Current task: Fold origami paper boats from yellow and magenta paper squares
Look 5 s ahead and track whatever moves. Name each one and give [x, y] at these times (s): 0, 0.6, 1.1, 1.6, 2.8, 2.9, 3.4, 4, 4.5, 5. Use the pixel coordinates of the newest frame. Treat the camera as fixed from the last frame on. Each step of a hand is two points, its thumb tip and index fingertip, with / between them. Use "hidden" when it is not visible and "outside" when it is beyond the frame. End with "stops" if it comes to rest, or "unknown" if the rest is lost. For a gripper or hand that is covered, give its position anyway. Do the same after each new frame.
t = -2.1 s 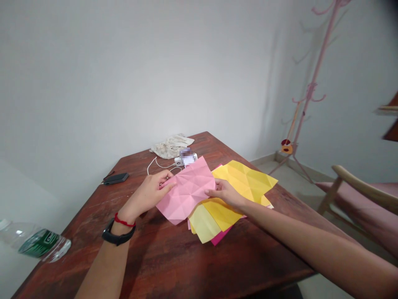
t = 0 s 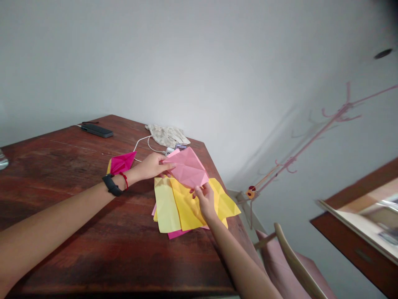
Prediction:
light pink origami paper: [187, 168] [178, 180] [178, 183] [182, 180] [186, 185] [187, 189] [186, 196] [181, 202] [180, 200] [175, 208]
left hand: [177, 168]/[174, 172] [167, 173]/[174, 174] [166, 180]/[175, 177] [168, 177]/[179, 176] [174, 173]/[180, 175] [176, 179]/[183, 179] [165, 181]/[174, 186] [169, 200]/[173, 203] [168, 202]/[178, 194] [167, 202]/[170, 200]
right hand: [197, 184]/[194, 184] [181, 201]/[183, 183] [184, 197]/[186, 182] [191, 193]/[191, 181] [200, 183]/[196, 181] [201, 183]/[198, 181] [205, 182]/[197, 182] [193, 184]/[194, 189] [195, 182]/[192, 183] [190, 185]/[189, 190]

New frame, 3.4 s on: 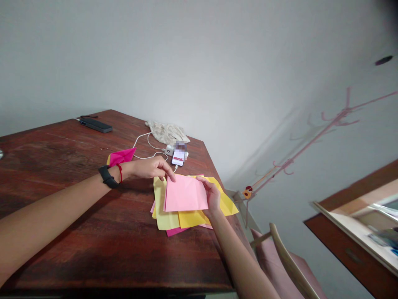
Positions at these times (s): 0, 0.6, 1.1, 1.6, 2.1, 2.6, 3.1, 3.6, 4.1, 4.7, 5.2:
light pink origami paper: [186, 194] [180, 200] [180, 198] [174, 206] [173, 198] [175, 201] [168, 186] [168, 187] [170, 182] stops
left hand: [165, 178]/[174, 184] [169, 197]/[173, 201] [167, 199]/[178, 192] [167, 199]/[170, 197] [157, 182]/[162, 177] [156, 193]/[163, 190] [158, 185]/[157, 172] [162, 186]/[159, 177] [157, 184]/[154, 161] [161, 204]/[166, 204] [160, 208]/[168, 205]
right hand: [205, 181]/[197, 181] [193, 183]/[193, 187] [194, 180]/[192, 181] [190, 183]/[188, 188] [192, 181]/[189, 189] [192, 180]/[189, 186] [168, 216]/[172, 192] [164, 225]/[161, 198] [177, 199]/[173, 204] [178, 197]/[176, 198] [174, 200]/[168, 200]

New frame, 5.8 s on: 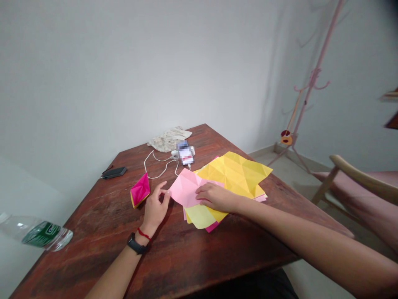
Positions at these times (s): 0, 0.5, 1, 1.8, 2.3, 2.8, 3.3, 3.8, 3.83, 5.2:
light pink origami paper: [188, 189] [192, 192] [191, 194] [193, 196] [194, 194] [194, 195] [192, 193] [194, 202] stops
left hand: [169, 192]/[166, 182] [184, 209]/[184, 189] [177, 206]/[181, 189] [190, 216]/[193, 215] [188, 200]/[187, 207] [188, 203]/[190, 198] [196, 213]/[199, 211] [189, 205]/[190, 196] [189, 206]/[188, 193] [189, 211]/[190, 209]
right hand: [199, 203]/[197, 203] [200, 205]/[196, 210] [201, 210]/[197, 209] [198, 212]/[195, 206] [197, 209]/[191, 198] [199, 210]/[195, 206] [203, 202]/[195, 197] [201, 201]/[198, 200] [201, 201]/[198, 199] [199, 203]/[201, 204]

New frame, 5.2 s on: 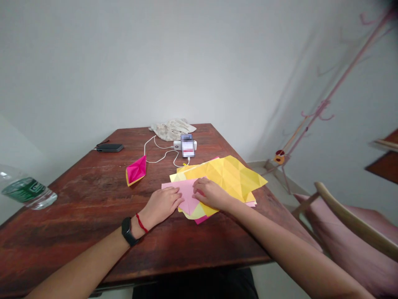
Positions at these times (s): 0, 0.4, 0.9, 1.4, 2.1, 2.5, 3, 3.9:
light pink origami paper: [186, 194] [185, 196] [185, 204] [185, 210] [191, 194] [187, 205] [181, 204] [180, 211]
left hand: [182, 199]/[183, 198] [177, 196]/[183, 191] [179, 203]/[182, 192] [182, 198]/[184, 192] [179, 199]/[185, 178] [180, 197]/[185, 188] [183, 200]/[182, 195] [186, 200]/[183, 203]
right hand: [192, 195]/[194, 196] [194, 197]/[191, 194] [193, 201]/[185, 197] [190, 206]/[187, 202] [196, 202]/[186, 199] [194, 207]/[187, 203] [187, 205]/[183, 197] [187, 199]/[187, 194]

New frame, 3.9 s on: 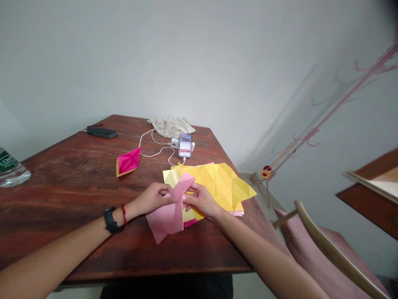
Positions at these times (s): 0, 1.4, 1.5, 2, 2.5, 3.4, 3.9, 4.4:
light pink origami paper: [170, 211] [187, 180] [187, 179] [188, 182] [188, 180] [185, 178] [184, 183] [187, 189]
left hand: [178, 201]/[174, 203] [170, 193]/[173, 186] [171, 192]/[170, 188] [175, 190]/[176, 193] [175, 192]/[171, 192] [173, 194]/[172, 184] [174, 194]/[171, 190] [177, 201]/[175, 195]
right hand: [180, 200]/[179, 195] [198, 177]/[195, 178] [200, 175]/[199, 176] [202, 174]/[200, 176] [206, 171]/[206, 175] [194, 184]/[190, 185] [188, 195]/[183, 189] [178, 206]/[175, 194]

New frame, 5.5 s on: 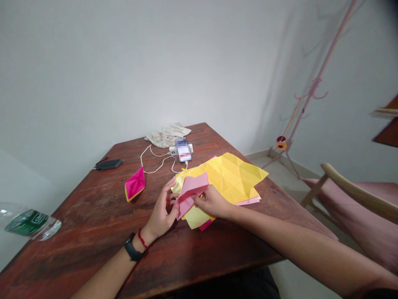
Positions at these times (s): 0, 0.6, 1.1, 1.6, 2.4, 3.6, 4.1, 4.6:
light pink origami paper: [192, 193] [195, 192] [190, 193] [183, 200] [186, 197] [184, 194] [183, 203] [181, 204]
left hand: [179, 204]/[177, 184] [187, 210]/[187, 199] [182, 204]/[180, 187] [180, 198]/[178, 184] [174, 198]/[178, 184] [179, 198]/[178, 191] [177, 195]/[180, 191] [174, 192]/[177, 192]
right hand: [192, 199]/[188, 197] [190, 197]/[190, 201] [193, 197]/[193, 187] [197, 195]/[185, 191] [201, 192]/[185, 190] [191, 198]/[188, 185] [191, 205]/[184, 192] [191, 206]/[184, 190]

